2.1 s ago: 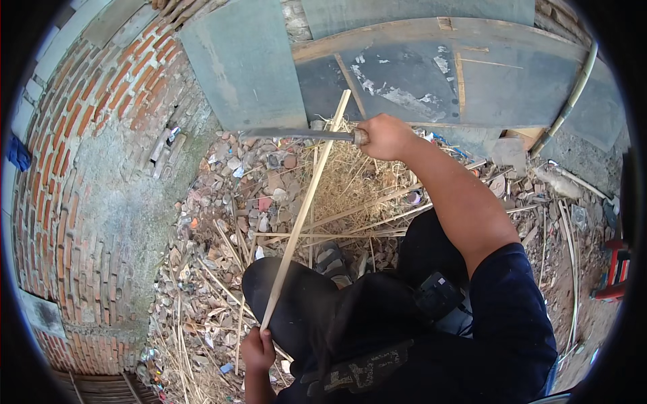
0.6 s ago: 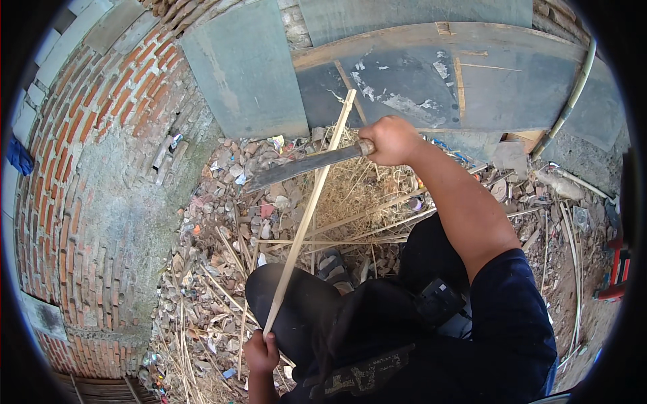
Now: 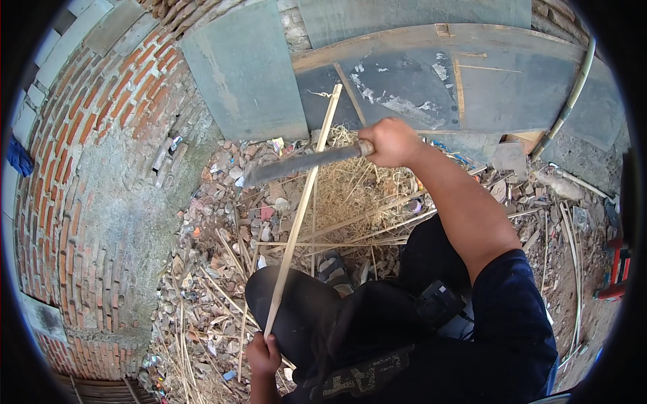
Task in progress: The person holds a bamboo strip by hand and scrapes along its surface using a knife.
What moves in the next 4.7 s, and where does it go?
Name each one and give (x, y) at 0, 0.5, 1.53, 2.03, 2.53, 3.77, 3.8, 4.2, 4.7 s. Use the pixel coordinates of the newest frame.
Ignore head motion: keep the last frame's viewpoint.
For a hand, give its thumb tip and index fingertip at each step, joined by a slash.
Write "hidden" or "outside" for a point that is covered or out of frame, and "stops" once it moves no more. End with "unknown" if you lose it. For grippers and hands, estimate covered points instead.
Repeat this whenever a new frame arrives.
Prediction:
long knife with wooden handle: (313, 161) (348, 91) (313, 150) (300, 168) (303, 182) (297, 195) (295, 198) (303, 163) (300, 160)
right hand: (371, 154)/(368, 147) (380, 127)/(383, 121) (373, 152)/(371, 145) (365, 161)/(362, 152) (366, 171)/(362, 163) (356, 181)/(355, 176) (354, 185)/(353, 180) (358, 170)/(356, 164) (354, 166)/(354, 164)

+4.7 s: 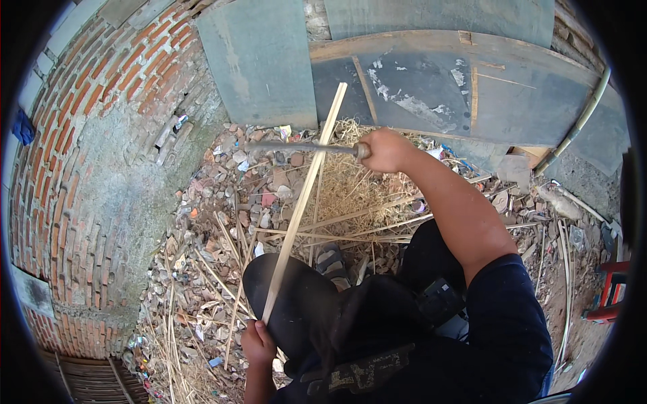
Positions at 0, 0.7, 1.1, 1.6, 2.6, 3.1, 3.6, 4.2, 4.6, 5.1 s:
long knife with wooden handle: (311, 147) (306, 168) (298, 192) (288, 211) (312, 157) (311, 149) (298, 199) (304, 171) (298, 187) (299, 185)
right hand: (366, 159)/(365, 158) (359, 176)/(361, 172) (353, 184)/(351, 180) (347, 194)/(349, 191) (365, 169)/(368, 166) (362, 171)/(363, 166) (358, 185)/(357, 181) (362, 180)/(361, 174) (362, 184)/(360, 176) (360, 185)/(360, 178)

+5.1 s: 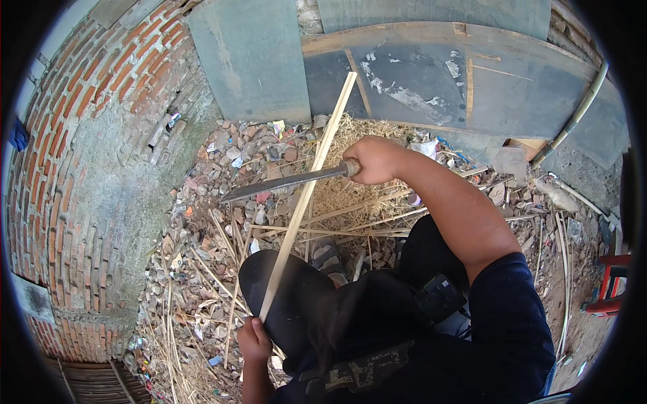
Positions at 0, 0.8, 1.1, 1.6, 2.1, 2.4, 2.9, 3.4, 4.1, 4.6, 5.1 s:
pale bamboo strip: (304, 198) (304, 198) (305, 197) (299, 198) (295, 200) (301, 201) (302, 202) (295, 200) (289, 196) (292, 206) (296, 214)
long knife with wooden handle: (293, 180) (294, 179) (293, 179) (290, 175) (285, 183) (296, 171) (310, 141) (320, 126) (302, 134) (300, 149) (300, 159)
right hand: (356, 179)/(356, 172) (355, 178)/(354, 171) (355, 179)/(354, 172) (357, 179)/(355, 171) (349, 182)/(346, 177) (357, 170)/(355, 167) (361, 152)/(363, 151) (365, 147)/(370, 148) (355, 156)/(357, 149) (357, 167)/(356, 163) (356, 167)/(356, 164)

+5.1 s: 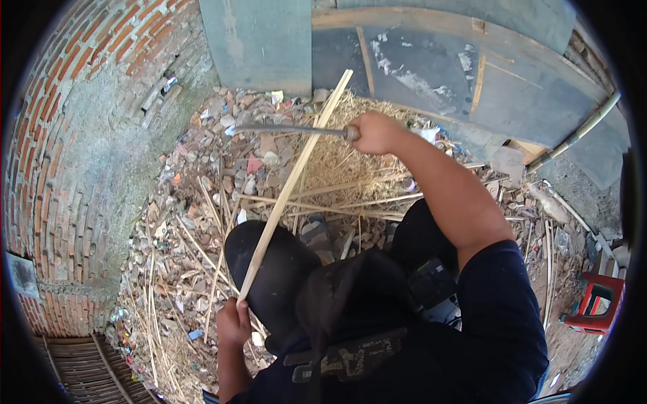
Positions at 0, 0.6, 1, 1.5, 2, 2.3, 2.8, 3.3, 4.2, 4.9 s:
long knife with wooden handle: (299, 129) (300, 110) (356, 67) (357, 59) (286, 151) (283, 143) (285, 147) (297, 121) (311, 120) (303, 117)
left hand: (244, 299)/(241, 309) (243, 304)/(242, 314) (239, 302)/(235, 311) (244, 312)/(241, 321) (246, 313)/(250, 323) (246, 312)/(247, 322) (249, 314)/(247, 322) (245, 314)/(245, 322) (244, 307)/(243, 312) (238, 309)/(236, 315)
right hand: (357, 143)/(357, 140) (357, 125)/(359, 125) (380, 108)/(386, 103) (382, 107)/(390, 100) (356, 146)/(353, 136) (351, 153)/(347, 144) (351, 151)/(349, 144) (355, 130)/(355, 130) (370, 134)/(369, 133) (361, 130)/(361, 130)

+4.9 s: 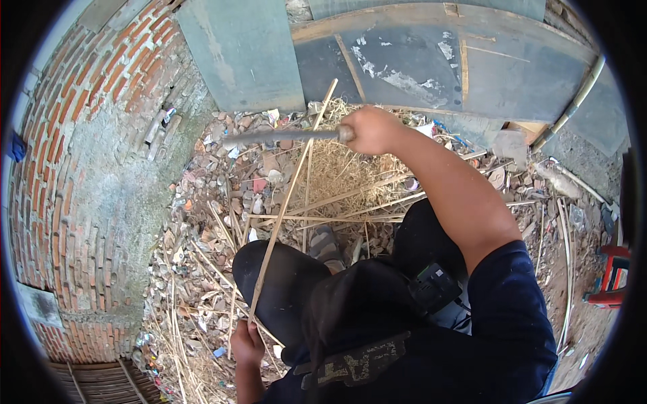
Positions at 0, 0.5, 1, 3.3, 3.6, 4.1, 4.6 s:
pale bamboo strip: (287, 199) (287, 201) (268, 191) (284, 193) (290, 200) (292, 201) (289, 190)
long knife with wooden handle: (291, 134) (335, 78) (318, 76) (278, 198) (319, 109) (315, 127) (311, 99)
left hand: (251, 323)/(251, 329) (249, 321)/(248, 328) (250, 323)/(260, 337) (263, 317)/(258, 322) (257, 317)/(252, 324) stops
right hand: (348, 139)/(349, 138) (372, 114)/(374, 106) (356, 113)/(361, 105) (341, 167)/(338, 162) (368, 122)/(368, 124) (364, 139)/(363, 136) (359, 134)/(354, 130)

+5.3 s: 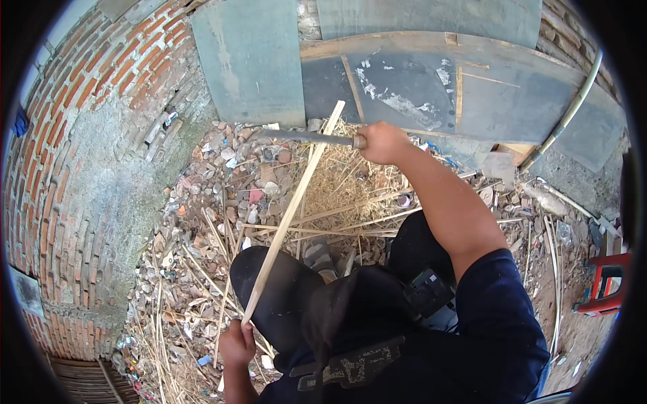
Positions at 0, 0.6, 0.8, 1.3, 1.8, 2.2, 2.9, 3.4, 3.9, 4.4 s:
pale bamboo strip: (290, 212) (290, 204) (295, 203) (295, 238) (295, 245) (305, 228) (333, 193) (309, 173) (303, 210) (296, 194)
long knife with wooden handle: (312, 137) (303, 133) (303, 163) (354, 95) (369, 72) (356, 82) (329, 121) (319, 128) (309, 138) (318, 132)
left hand: (247, 324)/(242, 331) (250, 322)/(245, 328) (252, 320)/(247, 326) (267, 305)/(255, 312) (273, 300)/(260, 310) (268, 310)/(256, 317) (255, 292)/(246, 302) (253, 286)/(246, 295) (251, 301)/(249, 309) (253, 294)/(248, 302)
right hand: (362, 147)/(360, 144) (358, 143)/(355, 139) (357, 150)/(356, 146) (375, 133)/(380, 128) (377, 121)/(384, 122) (369, 131)/(375, 128) (357, 145)/(365, 143) (372, 144)/(372, 135) (365, 152)/(362, 142) (367, 156)/(366, 151)

